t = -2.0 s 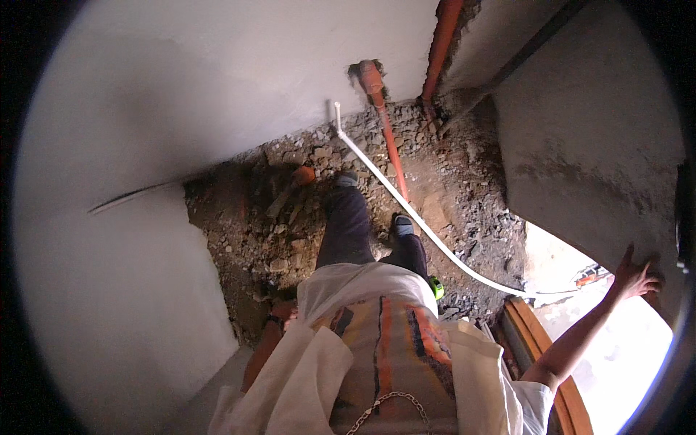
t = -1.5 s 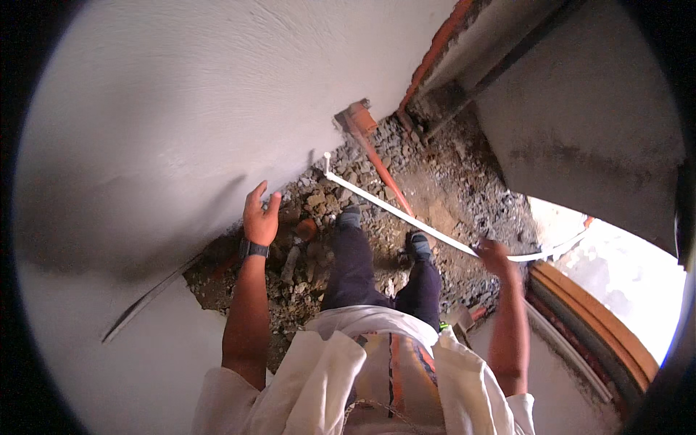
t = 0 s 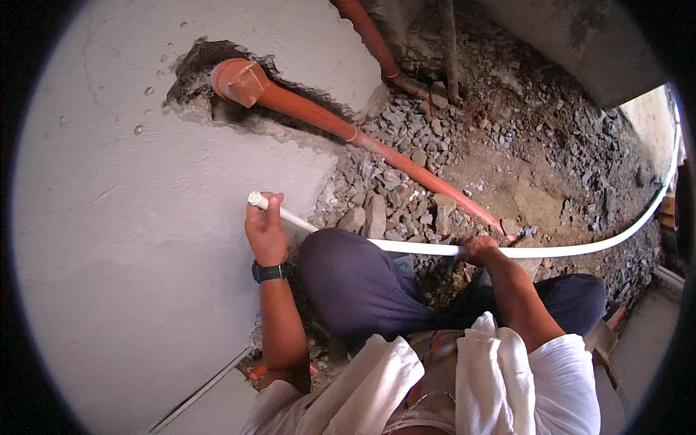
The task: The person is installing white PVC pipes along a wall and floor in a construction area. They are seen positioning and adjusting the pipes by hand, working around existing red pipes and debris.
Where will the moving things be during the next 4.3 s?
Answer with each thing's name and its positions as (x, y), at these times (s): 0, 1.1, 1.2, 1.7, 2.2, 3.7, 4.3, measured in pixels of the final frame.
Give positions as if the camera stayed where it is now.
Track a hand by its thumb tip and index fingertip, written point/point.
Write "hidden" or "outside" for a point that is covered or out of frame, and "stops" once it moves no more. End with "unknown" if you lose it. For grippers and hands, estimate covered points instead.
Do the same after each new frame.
long white PVC pipe with elbow: (448, 250) (468, 172) (465, 173) (456, 175) (447, 168) (434, 165) (429, 164)
left hand: (274, 196)/(273, 194) (275, 124)/(274, 119) (283, 124)/(281, 120) (306, 132)/(297, 123) (303, 123)/(284, 112) (299, 122)/(290, 119) (289, 133)/(284, 131)
right hand: (461, 253)/(470, 245) (471, 185)/(483, 175) (469, 185)/(480, 177) (463, 183)/(475, 175) (464, 182)/(477, 174) (463, 181)/(483, 177) (450, 179)/(469, 175)

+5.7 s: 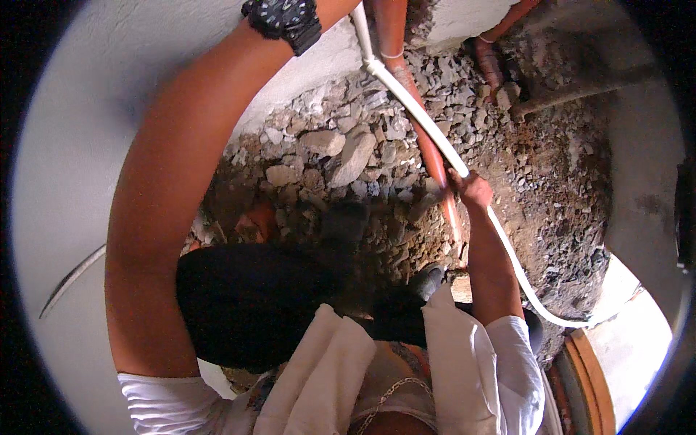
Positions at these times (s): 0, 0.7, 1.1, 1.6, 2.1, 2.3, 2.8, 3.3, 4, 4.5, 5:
long white PVC pipe with elbow: (457, 163) (472, 176) (468, 178) (481, 200) (490, 187) (485, 183) (485, 192) (483, 198) (490, 202) (471, 190) (468, 192)
left hand: outside outside outside outside outside outside outside outside outside (409, 108)/(415, 98) (405, 116)/(413, 108)
right hand: (450, 171)/(468, 179) (447, 176)/(462, 178) (443, 176)/(459, 166) (427, 155)/(441, 146) (448, 145)/(451, 138) (442, 144)/(447, 140) (446, 151)/(451, 143) (441, 152)/(451, 144) (425, 137)/(438, 147) (433, 150)/(444, 146) (436, 157)/(446, 149)

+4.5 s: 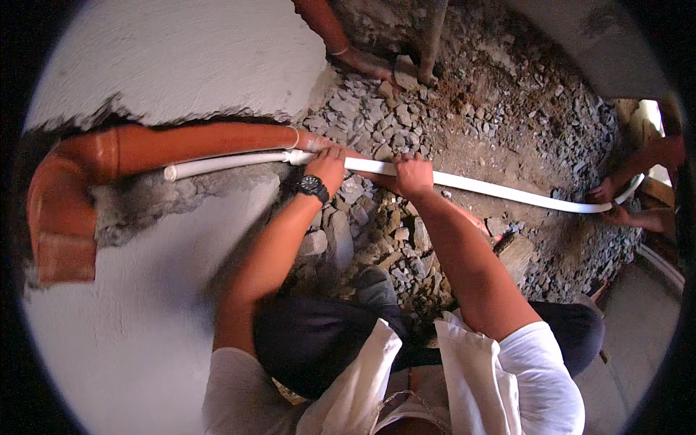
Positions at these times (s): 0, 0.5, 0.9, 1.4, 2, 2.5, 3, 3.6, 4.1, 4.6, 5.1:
long white PVC pipe with elbow: (448, 181) (438, 172) (440, 180) (501, 191) (505, 198) (499, 195) (427, 193) (448, 202) (446, 190) (500, 191) (495, 202)
left hand: (342, 168)/(340, 155) (350, 171)/(350, 158) (350, 167)/(350, 156) (339, 166)/(343, 154) (340, 166)/(344, 151) (342, 169)/(347, 153) (354, 168)/(355, 154) (350, 164)/(350, 151) (353, 167)/(350, 158) (341, 169)/(337, 155) (341, 166)/(335, 153)
right hand: (392, 177)/(399, 164) (399, 180)/(402, 166) (391, 177)/(403, 164) (397, 176)/(398, 169) (462, 195)/(482, 186) (464, 187)/(479, 183) (464, 196)/(482, 189) (428, 209)/(438, 213) (396, 182)/(407, 175) (560, 155)/(573, 152) (495, 350)/(499, 343)

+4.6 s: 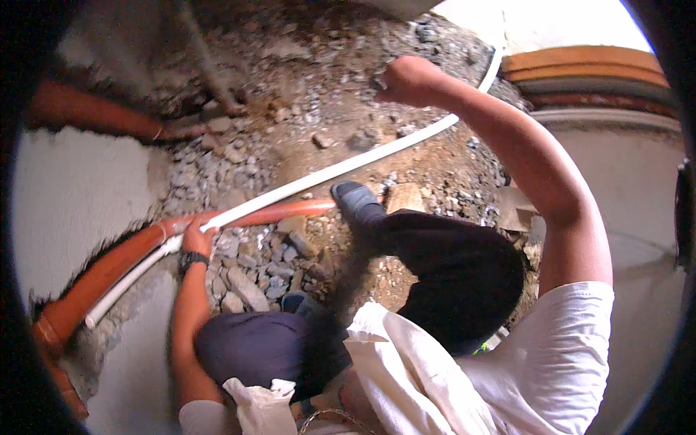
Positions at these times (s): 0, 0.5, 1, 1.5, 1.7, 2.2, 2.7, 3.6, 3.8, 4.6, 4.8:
long white PVC pipe with elbow: (321, 176) (326, 187) (376, 171) (371, 166) (329, 181) (259, 228) stops
left hand: (215, 230)/(206, 220) (215, 227)/(205, 219) (208, 225)/(200, 217) (211, 228)/(200, 217) (216, 228)/(211, 217) (236, 242)/(221, 231) (240, 268)/(229, 265) (241, 249)/(222, 237) (240, 255)/(218, 247) (239, 244)/(232, 231) (242, 245)/(227, 231)
right hand: (382, 101)/(396, 90) (451, 288)/(451, 280) (447, 234)/(452, 238) (390, 265)/(392, 260) (418, 249)/(420, 244) (361, 163)/(360, 150) (255, 230)/(239, 213) (243, 191)/(241, 185) (242, 194)/(240, 194) (244, 182)/(235, 177) (223, 207)/(212, 201)

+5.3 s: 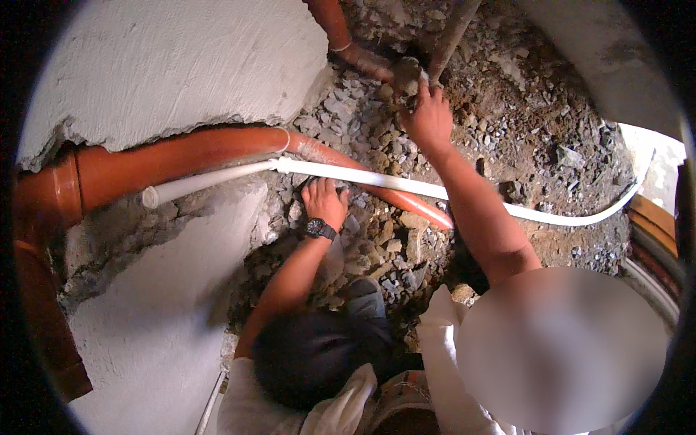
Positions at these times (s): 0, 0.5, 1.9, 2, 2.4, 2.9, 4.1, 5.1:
left hand: (346, 193)/(333, 178) (334, 184)/(332, 183) (345, 173)/(349, 173) (344, 168)/(347, 169) (344, 166)/(344, 166) (344, 185)/(333, 182) (293, 189)/(285, 188) (335, 176)/(330, 165)
right hand: (406, 105)/(413, 91) (372, 148)/(372, 139) (443, 166)/(448, 160) (466, 175)/(468, 167) (609, 180)/(616, 184) (580, 210)/(579, 209) (637, 177)/(640, 177) (549, 223)/(552, 217)

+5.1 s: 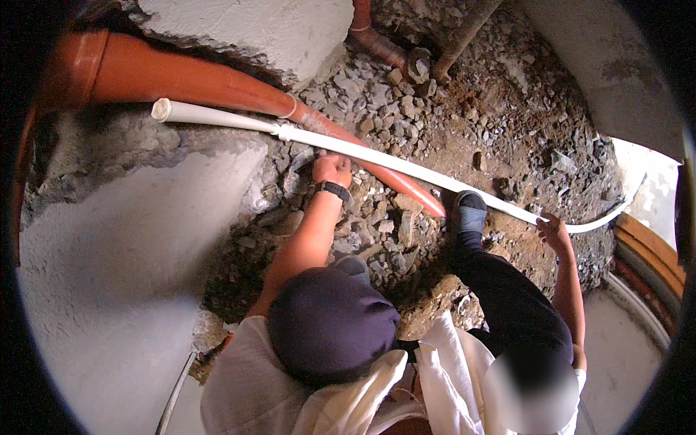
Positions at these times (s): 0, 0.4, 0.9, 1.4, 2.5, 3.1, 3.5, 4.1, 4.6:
long white PVC pipe with elbow: (446, 182) (446, 182) (446, 182) (446, 182) (382, 146) (391, 159) (397, 155) (468, 195) (460, 196)
left hand: (330, 152)/(327, 142) (331, 143)/(332, 142) (361, 147)/(342, 141) (375, 152)/(350, 146) (183, 205)/(146, 161) (192, 138)/(184, 104) (184, 130)/(181, 113) (227, 140)/(199, 96) outside
right hand: (538, 220)/(540, 215) (538, 214)/(540, 210) (527, 220)/(531, 215) (523, 223)/(527, 217) (375, 167)/(397, 156) (406, 166)/(406, 164) (406, 164)/(408, 158) (473, 123)/(484, 115) (536, 132)/(539, 116)

